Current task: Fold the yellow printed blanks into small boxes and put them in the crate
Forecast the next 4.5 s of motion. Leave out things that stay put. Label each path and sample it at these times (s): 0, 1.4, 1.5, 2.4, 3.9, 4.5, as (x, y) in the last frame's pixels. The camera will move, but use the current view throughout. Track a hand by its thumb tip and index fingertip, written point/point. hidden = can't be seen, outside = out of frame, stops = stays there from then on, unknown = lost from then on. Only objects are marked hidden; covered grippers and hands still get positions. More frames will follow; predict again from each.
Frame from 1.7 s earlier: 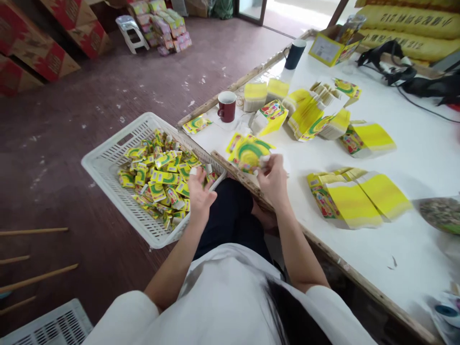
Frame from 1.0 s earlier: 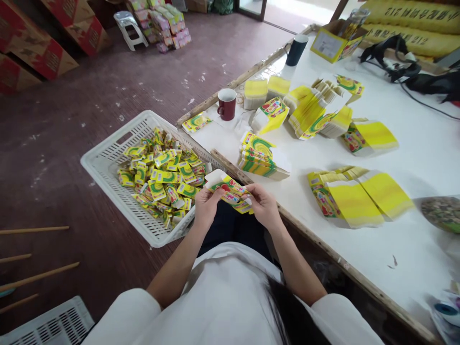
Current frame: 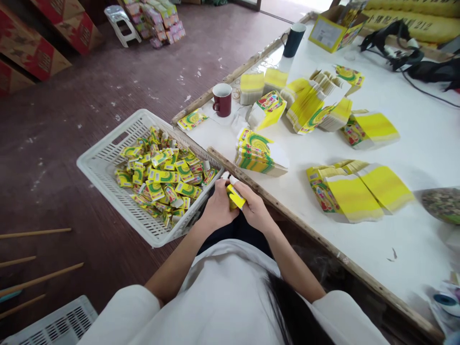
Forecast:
yellow printed box blank: (257, 144) (253, 144) (254, 144) (210, 189) (237, 189) (236, 191)
left hand: (236, 207)/(233, 180) (220, 186)/(215, 183) (225, 187)/(220, 182) (199, 177)/(215, 181) (231, 202)/(229, 181) (237, 201)/(232, 182)
right hand: (234, 198)/(229, 182) (261, 153)/(266, 150) (262, 153)/(268, 147) (217, 215)/(228, 197) (246, 190)/(244, 173) (244, 198)/(241, 187)

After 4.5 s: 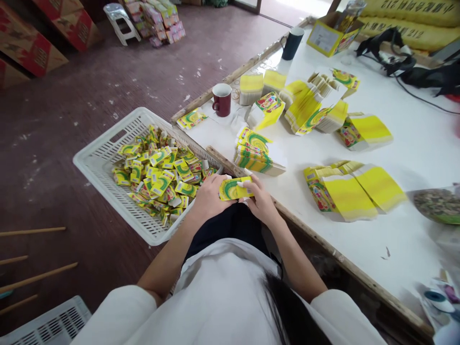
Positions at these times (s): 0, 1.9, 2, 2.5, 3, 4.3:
yellow printed box blank: (256, 143) (225, 186) (225, 187) (238, 188) (229, 195) hidden
left hand: (236, 199)/(231, 180) (223, 184)/(219, 182) (220, 183)/(218, 181) (239, 207)/(231, 183) (234, 205)/(232, 182) (180, 183)/(152, 170)
right hand: (243, 196)/(240, 185) (230, 196)/(232, 188) (235, 193)/(234, 189) (240, 187)/(249, 165) (233, 198)/(224, 184) (256, 148)/(265, 149)

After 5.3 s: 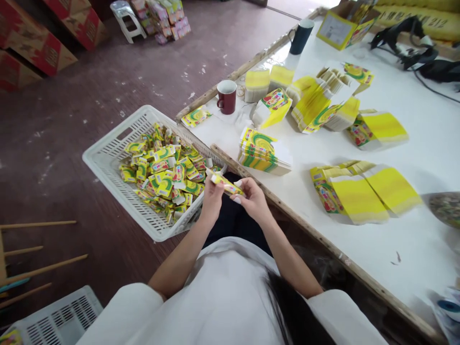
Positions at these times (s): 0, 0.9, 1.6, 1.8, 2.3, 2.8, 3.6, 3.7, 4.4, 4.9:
yellow printed box blank: (226, 185) (239, 188) (232, 192) (237, 192) hidden hidden hidden hidden hidden hidden
yellow printed box blank: hidden hidden hidden (261, 143) (258, 142) (259, 141) (230, 195) (232, 198) (248, 217) (253, 230)
left hand: (219, 179)/(224, 182) (238, 201)/(230, 177) (234, 201)/(229, 182) (236, 204)/(233, 182) (180, 181)/(196, 178) (222, 179)/(228, 178) (227, 188)/(225, 184) (225, 189)/(223, 182) (242, 223)/(245, 201) (248, 234)/(253, 215)
right hand: (227, 198)/(237, 190) (244, 181)/(236, 174) (241, 195)/(231, 182) (242, 201)/(237, 195) (265, 153)/(269, 150) (267, 153)/(276, 147) (242, 197)/(245, 195) (250, 196)/(251, 196) (247, 209)/(242, 196) (256, 219)/(244, 203)

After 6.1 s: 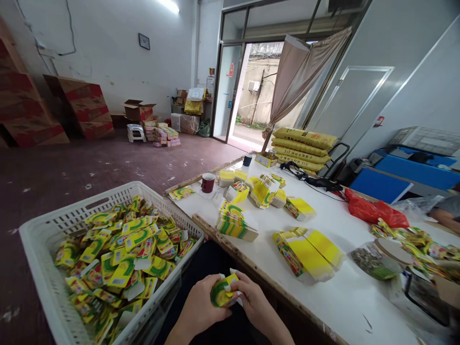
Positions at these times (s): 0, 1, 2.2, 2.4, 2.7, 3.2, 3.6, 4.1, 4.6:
yellow printed box blank: (225, 291) (154, 235) (155, 251) stops
yellow printed box blank: hidden (234, 211) (205, 249) (217, 252) (221, 252) (228, 266) (223, 266) (221, 264) (188, 245)
left hand: (226, 310)/(226, 284) (179, 250)/(157, 239) (194, 249)/(208, 256) (210, 256)/(210, 257) (206, 253)/(202, 241) (228, 298)/(220, 263) (223, 297)/(219, 261) (219, 289)/(216, 262) (196, 253)/(188, 249)
right hand: (237, 293)/(225, 291) (247, 229)/(245, 226) (208, 280)/(214, 269) (219, 271)/(222, 263) (235, 267)/(228, 266) (232, 268)/(227, 258) (222, 280)/(218, 261) (229, 279)/(222, 272) (226, 259)/(231, 235)

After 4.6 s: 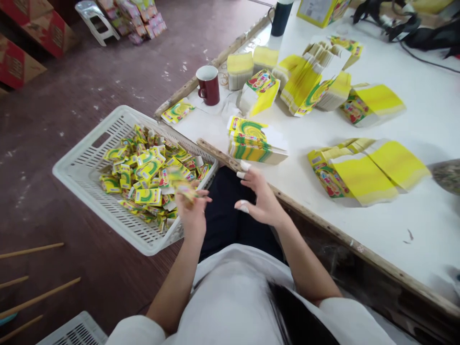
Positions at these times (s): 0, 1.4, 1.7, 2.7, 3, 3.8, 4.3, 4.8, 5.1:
yellow printed box blank: (250, 131) (225, 191) (237, 193) (243, 202) (240, 206) (233, 201) (232, 199) (226, 200) (229, 198)
left hand: (198, 192)/(193, 184) (207, 189)/(209, 186) (235, 217)/(225, 189) (242, 216)/(233, 194) (243, 222)/(236, 198) (236, 215)/(230, 195) (234, 211)/(227, 192) (231, 215)/(225, 193) (235, 212)/(228, 192)
right hand: (237, 197)/(244, 166) (243, 195)/(239, 195) (246, 201)/(238, 200) (244, 195)/(227, 188) (233, 210)/(228, 187) (241, 211)/(229, 195) (233, 209)/(237, 177) (236, 212)/(229, 207) (234, 205)/(231, 182)

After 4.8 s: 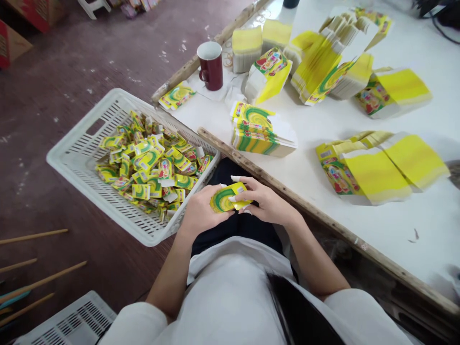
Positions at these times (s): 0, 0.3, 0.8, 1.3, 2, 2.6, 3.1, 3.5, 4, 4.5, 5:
yellow printed box blank: (229, 197) (233, 196) (177, 177) (184, 180) stops
yellow printed box blank: (255, 119) (255, 119) (253, 119) (252, 119) (255, 126) (259, 124) (202, 191) (224, 191) (240, 193) (231, 204) (234, 202)
left hand: (232, 210)/(227, 187) (236, 208)/(230, 187) (205, 186)/(174, 167) (225, 193)/(218, 179) (230, 198)/(228, 186) (239, 203)/(237, 190) (180, 187)/(209, 179) (207, 188)/(209, 178) (240, 212)/(231, 187) (235, 208)/(228, 184) (234, 215)/(227, 192)
right hand: (238, 208)/(231, 203) (236, 201)/(234, 177) (266, 130)/(270, 123) (258, 130)/(269, 121) (258, 148)/(260, 113) (268, 137)/(273, 130) (214, 216)/(224, 201) (243, 195)/(239, 194) (239, 196)/(247, 169) (232, 205)/(223, 185) (242, 214)/(235, 204)

